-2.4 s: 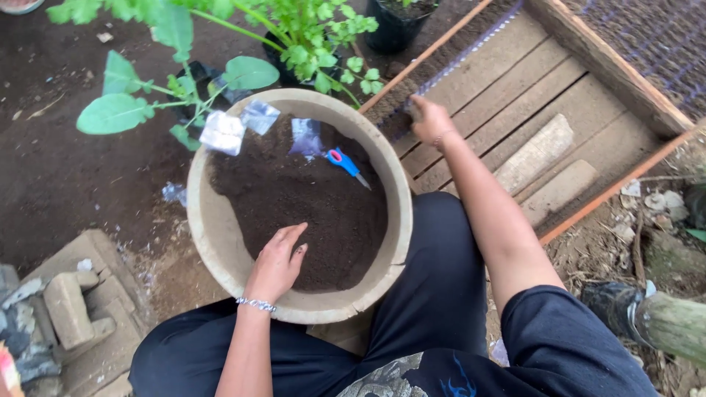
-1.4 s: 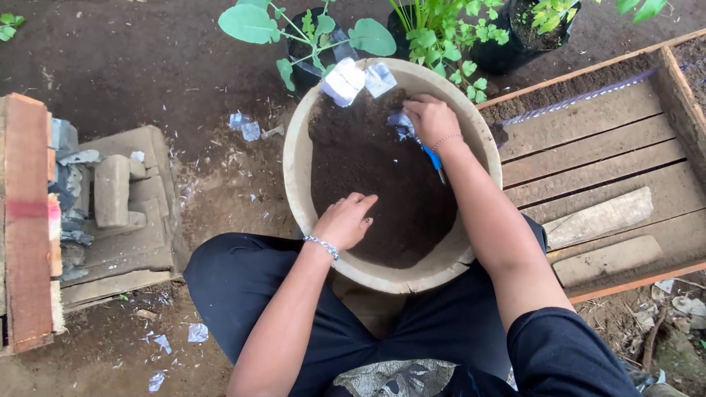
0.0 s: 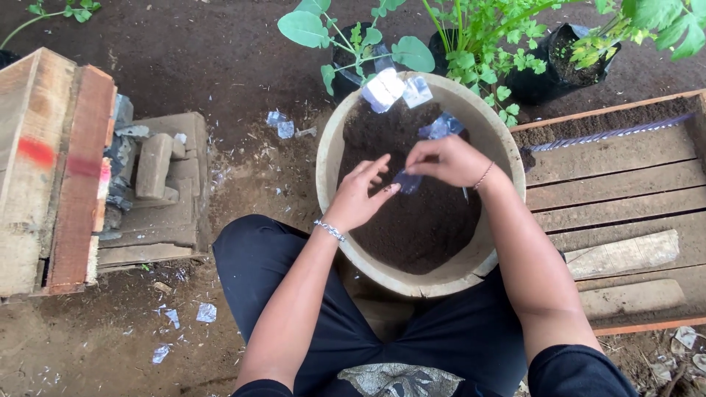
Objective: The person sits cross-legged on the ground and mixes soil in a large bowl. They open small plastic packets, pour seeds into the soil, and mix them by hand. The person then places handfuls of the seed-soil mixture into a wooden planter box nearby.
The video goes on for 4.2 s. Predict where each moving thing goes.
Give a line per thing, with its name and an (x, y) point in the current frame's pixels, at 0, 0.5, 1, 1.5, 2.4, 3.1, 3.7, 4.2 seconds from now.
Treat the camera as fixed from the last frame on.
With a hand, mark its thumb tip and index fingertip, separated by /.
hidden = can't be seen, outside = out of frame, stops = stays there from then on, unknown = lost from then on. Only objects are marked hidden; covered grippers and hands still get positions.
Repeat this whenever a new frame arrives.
small plastic seedling bag: (407, 181) (385, 160) (380, 172) (395, 165) (392, 166) (396, 162) (372, 148) (370, 149)
left hand: (394, 189)/(389, 160) (381, 169)/(377, 161) (378, 167)/(379, 171) (385, 174)/(389, 169) (383, 174)/(371, 161) (383, 175)/(379, 164) (365, 169)/(356, 142) (363, 167)/(357, 145)
right hand: (409, 171)/(406, 166) (383, 158)/(382, 148) (375, 173)/(374, 161) (396, 162)/(389, 146) (393, 151)/(393, 150) (412, 185)/(395, 133) (411, 171)/(399, 152) (358, 222)/(347, 199)

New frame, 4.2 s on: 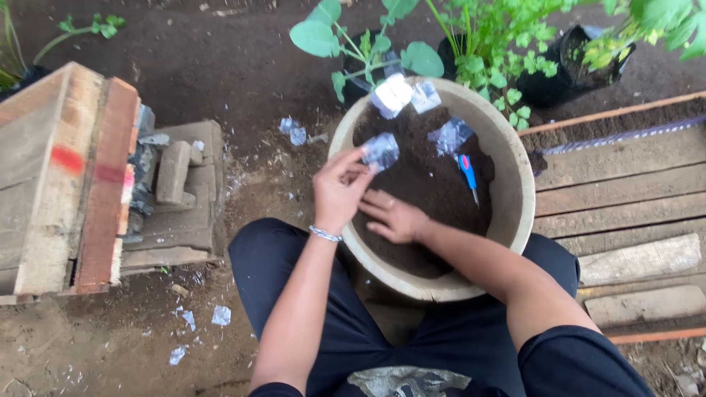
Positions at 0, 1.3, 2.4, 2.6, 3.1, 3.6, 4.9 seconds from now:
small plastic seedling bag: (379, 151) (389, 170) (413, 204) (411, 205) (408, 202) (408, 213) (400, 177)
left hand: (373, 168)/(366, 147) (385, 181)/(392, 168) (407, 211)/(412, 200) (411, 212)/(414, 200) (413, 207)/(419, 192) (409, 214)/(425, 205) (414, 189)/(407, 168)
right hand: (368, 223)/(358, 202) (421, 176)/(419, 180) (430, 156)/(422, 166) (428, 159)/(419, 168) (427, 159)/(412, 159) (419, 229)/(407, 221) (400, 206)/(408, 190)

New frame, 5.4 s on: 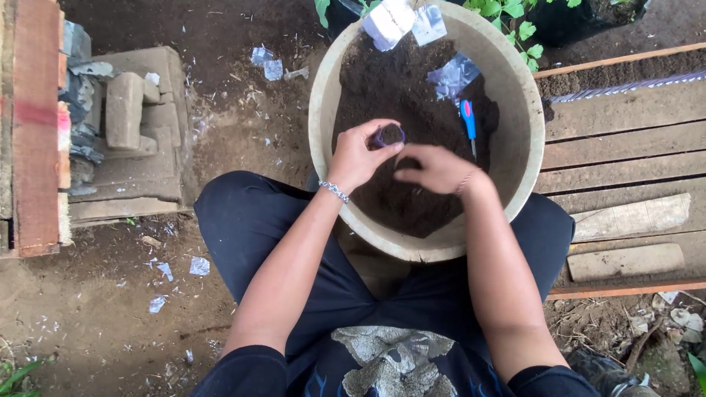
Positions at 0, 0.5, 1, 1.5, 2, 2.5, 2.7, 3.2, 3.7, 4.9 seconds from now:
small plastic seedling bag: (387, 137) (402, 156) (397, 141) (400, 134) (455, 125) (618, 105) (583, 109) (564, 112) (568, 111) hidden
left hand: (402, 147)/(398, 123) (413, 174)/(412, 150) (411, 154)/(413, 134) (409, 150)/(408, 117) (426, 162)/(430, 117) (430, 156)/(436, 135) (421, 163)/(431, 142) (422, 164)/(432, 145) (419, 168)/(429, 147) (411, 193)/(416, 167)
right hand: (397, 177)/(394, 166) (423, 156)/(411, 145) (400, 148)/(391, 118) (413, 160)/(410, 126) (434, 142)/(434, 120) (597, 109)/(608, 98) (567, 112)/(580, 101) (551, 125)/(561, 101) (562, 129)/(574, 97) unknown

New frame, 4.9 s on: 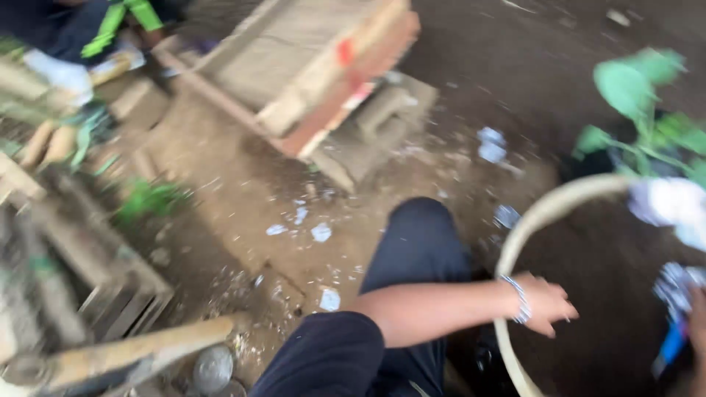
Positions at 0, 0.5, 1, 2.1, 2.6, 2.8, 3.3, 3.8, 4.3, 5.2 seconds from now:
small plastic seedling bag: hidden hidden (612, 308) (635, 293) (628, 302) (636, 302) (639, 305) (625, 301) (621, 282) (600, 270)
left hand: (554, 334)/(574, 316) (578, 307)/(600, 281) (592, 306)/(598, 301) (620, 286)/(639, 276) (631, 290)/(614, 303) (620, 280)/(618, 295) (609, 299)/(621, 299) (614, 295)/(615, 290) (605, 284)/(587, 275) (581, 268)/(585, 260)

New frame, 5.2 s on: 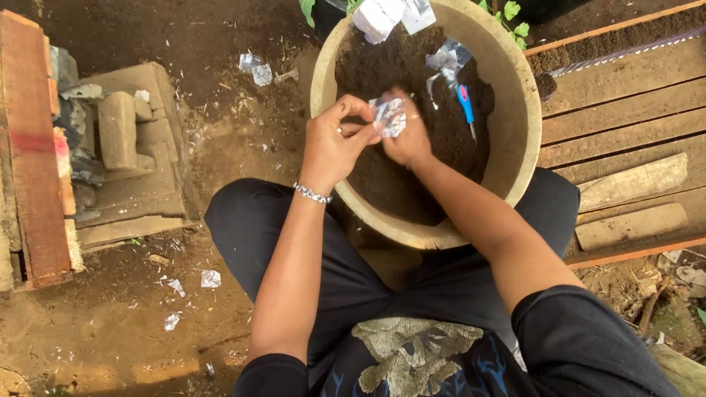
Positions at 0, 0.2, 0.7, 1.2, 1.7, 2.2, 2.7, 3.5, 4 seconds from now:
small plastic seedling bag: (387, 116) (383, 114) (375, 121) (390, 133) (381, 138) (381, 124) (386, 133) (366, 123) (374, 124)
left hand: (376, 126)/(372, 117) (375, 121)/(378, 108) (368, 124)/(378, 113) (382, 151)/(391, 138) (387, 145)/(388, 126) (372, 134)/(381, 119) (379, 146)/(385, 130) (366, 134)/(368, 114) (371, 131)/(377, 111)
right hand: (380, 130)/(381, 103) (350, 166)/(345, 158) (382, 150)/(373, 163) (413, 86)/(408, 102) (438, 65)/(421, 76) (369, 194)/(381, 185) (387, 132)/(385, 127) (357, 174)/(348, 160) (385, 170)/(382, 178)

